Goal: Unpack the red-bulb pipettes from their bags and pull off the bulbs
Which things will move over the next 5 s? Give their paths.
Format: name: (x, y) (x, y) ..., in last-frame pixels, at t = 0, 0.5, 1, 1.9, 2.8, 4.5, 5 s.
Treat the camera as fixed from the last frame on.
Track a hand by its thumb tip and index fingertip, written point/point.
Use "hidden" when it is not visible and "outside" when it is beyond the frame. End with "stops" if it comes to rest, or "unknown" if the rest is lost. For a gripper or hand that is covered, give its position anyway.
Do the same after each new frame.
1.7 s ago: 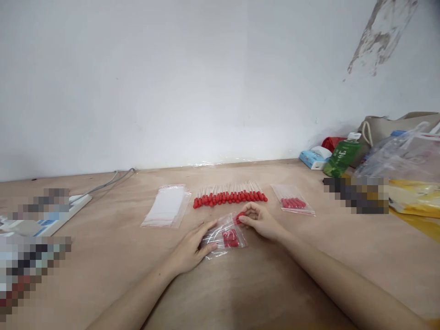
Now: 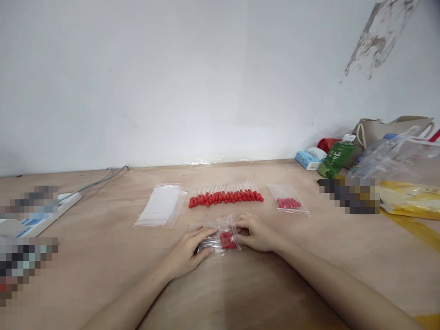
clear zip bag: (288, 200) (288, 200) (288, 200) (288, 200) (288, 200) (285, 198) (266, 217)
bunch of red-bulb pipettes: hidden (229, 232) (259, 182) hidden hidden hidden hidden
left hand: (211, 248)/(218, 229) (212, 247)/(217, 228) (212, 247)/(217, 229) (213, 247)/(221, 234) (213, 248)/(220, 231) (203, 230)/(202, 227) (198, 232)/(192, 233)
right hand: (233, 238)/(234, 237) (238, 231)/(238, 228) (268, 180)/(265, 175) (240, 234)/(238, 233) (235, 240)/(236, 241) (281, 190)/(283, 188) unknown

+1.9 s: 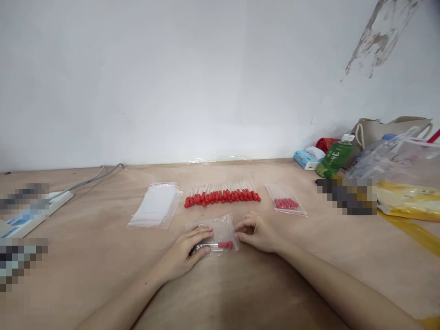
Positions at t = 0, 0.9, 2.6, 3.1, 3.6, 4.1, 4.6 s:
clear zip bag: (216, 235) (214, 235) (211, 243) (206, 235) (182, 219) (157, 203) (157, 203)
clear zip bag: (285, 200) (285, 200) (283, 198) (263, 218) (230, 251) (211, 240) (212, 244)
left hand: (209, 249)/(217, 235) (209, 250)/(217, 232) (199, 231)/(198, 228) (193, 233)/(188, 235) unknown
right hand: (236, 235)/(235, 234) (232, 242)/(233, 242) (279, 190)/(281, 188) unknown

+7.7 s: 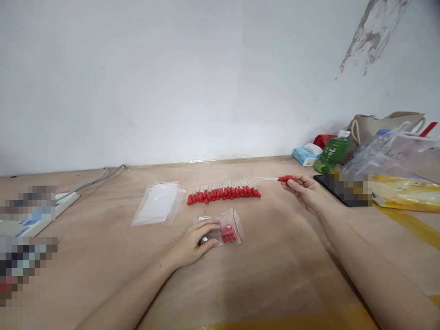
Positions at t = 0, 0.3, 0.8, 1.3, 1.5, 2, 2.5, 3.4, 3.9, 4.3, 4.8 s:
red-bulb pipette: (278, 179) (258, 181) (254, 184) (255, 187) (258, 187) (258, 189) (258, 188) hidden hidden hidden hidden
red-bulb pipette: hidden hidden hidden hidden hidden hidden (228, 234) (270, 176) (258, 189) stops
left hand: (216, 241)/(223, 228) (216, 241)/(223, 228) (217, 241)/(224, 229) (216, 240)/(223, 226) (214, 238)/(221, 230) (214, 238)/(221, 228) (223, 248)/(231, 232) (221, 246)/(228, 231) stops
right hand: (286, 183)/(286, 180) (261, 185)/(261, 182) (259, 187)/(254, 184) (258, 190)/(254, 186) (260, 188)/(257, 185) (262, 197)/(261, 194) (242, 235)/(240, 234) (275, 180)/(278, 178) (266, 185)/(265, 188) (245, 230)/(243, 231) (241, 237)/(242, 235)

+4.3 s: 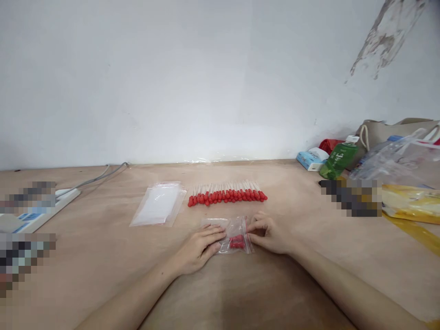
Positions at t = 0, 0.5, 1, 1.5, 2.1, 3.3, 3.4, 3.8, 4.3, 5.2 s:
clear zip bag: (229, 235) (228, 234) (230, 231) (230, 236) hidden (203, 222) (169, 196) (162, 202) (157, 203) (157, 203)
bunch of red-bulb pipettes: (231, 243) (232, 241) (244, 223) (267, 192) (219, 193) hidden hidden hidden hidden hidden
red rubber pipette bulb: hidden hidden hidden hidden hidden hidden hidden (191, 203) (191, 203) (213, 221)
clear glass pipette tube: hidden hidden hidden hidden hidden hidden hidden hidden (194, 193) (226, 219)
left hand: (220, 245)/(231, 235) (222, 248)/(230, 232) (220, 250)/(230, 230) (224, 275)/(237, 246) unknown
right hand: (247, 235)/(245, 236) (243, 243)/(243, 241) (252, 222)/(250, 219) (279, 189)/(276, 183) (221, 195)/(218, 191) (250, 228)/(240, 223) (249, 229)/(240, 223) (247, 231)/(240, 224) (245, 236)/(237, 219) (228, 228)/(223, 215)

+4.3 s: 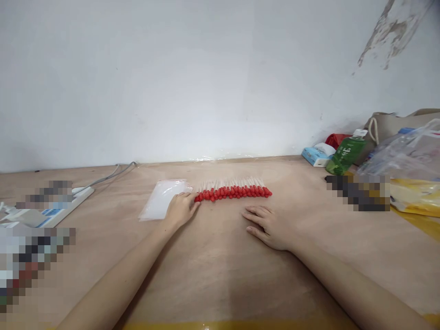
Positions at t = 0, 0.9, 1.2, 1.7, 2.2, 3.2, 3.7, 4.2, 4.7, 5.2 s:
red rubber pipette bulb: (197, 199) (218, 216) (219, 216) (221, 221) (221, 221) (200, 208) (193, 210) stops
clear glass pipette tube: (199, 189) (231, 213) (231, 216) (230, 220) (230, 221) (238, 205) (227, 203) (228, 208) stops
red rubber pipette bulb: hidden hidden hidden hidden hidden hidden (195, 199) (196, 199) (196, 194) (221, 216)
clear glass pipette tube: hidden hidden hidden hidden hidden hidden hidden hidden (200, 186) (233, 217)
left hand: (199, 202)/(200, 197) (212, 220)/(217, 217) (219, 222)/(222, 212) (218, 219)/(219, 225) (217, 220)/(218, 226) (198, 211)/(202, 205) (195, 213)/(195, 211) (196, 193)/(190, 200) (197, 198)/(197, 200) (219, 218)/(222, 213)
right hand: (250, 230)/(242, 214) (233, 222)/(228, 210) (232, 218)/(228, 216) (232, 222)/(231, 225) (232, 224)/(233, 228) (245, 210)/(239, 208) (230, 208)/(230, 209) (223, 216)/(228, 211) (245, 211)/(245, 197) (234, 222)/(231, 213)

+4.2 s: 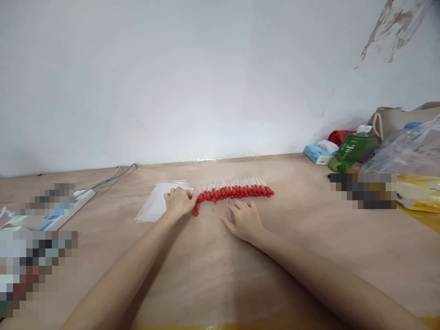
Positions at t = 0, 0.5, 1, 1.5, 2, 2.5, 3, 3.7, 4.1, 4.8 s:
red rubber pipette bulb: (197, 200) (197, 195) (222, 217) (226, 225) (214, 220) (189, 205) stops
clear glass pipette tube: hidden (201, 187) (235, 218) (236, 225) (244, 211) (240, 204) (233, 209) stops
red rubber pipette bulb: hidden hidden hidden hidden hidden hidden (200, 197) (186, 189) (219, 214) (223, 222)
clear glass pipette tube: hidden hidden hidden hidden hidden hidden hidden (196, 181) (232, 211) (233, 222)
left hand: (197, 194)/(192, 201) (199, 199)/(198, 202) (221, 219)/(223, 214) (226, 225)/(224, 227) (210, 219)/(214, 217) (191, 208)/(190, 206) (201, 197)/(199, 195) (189, 193)/(191, 189) (216, 219)/(221, 213) (226, 223)/(223, 225)
right hand: (224, 217)/(230, 212) (247, 212)/(246, 198) (236, 223)/(233, 214) (238, 226)/(241, 230) (250, 214)/(248, 217) (245, 207)/(245, 212) (228, 220)/(232, 213) (237, 210)/(235, 206) (239, 220)/(234, 204) (236, 222)/(234, 222)

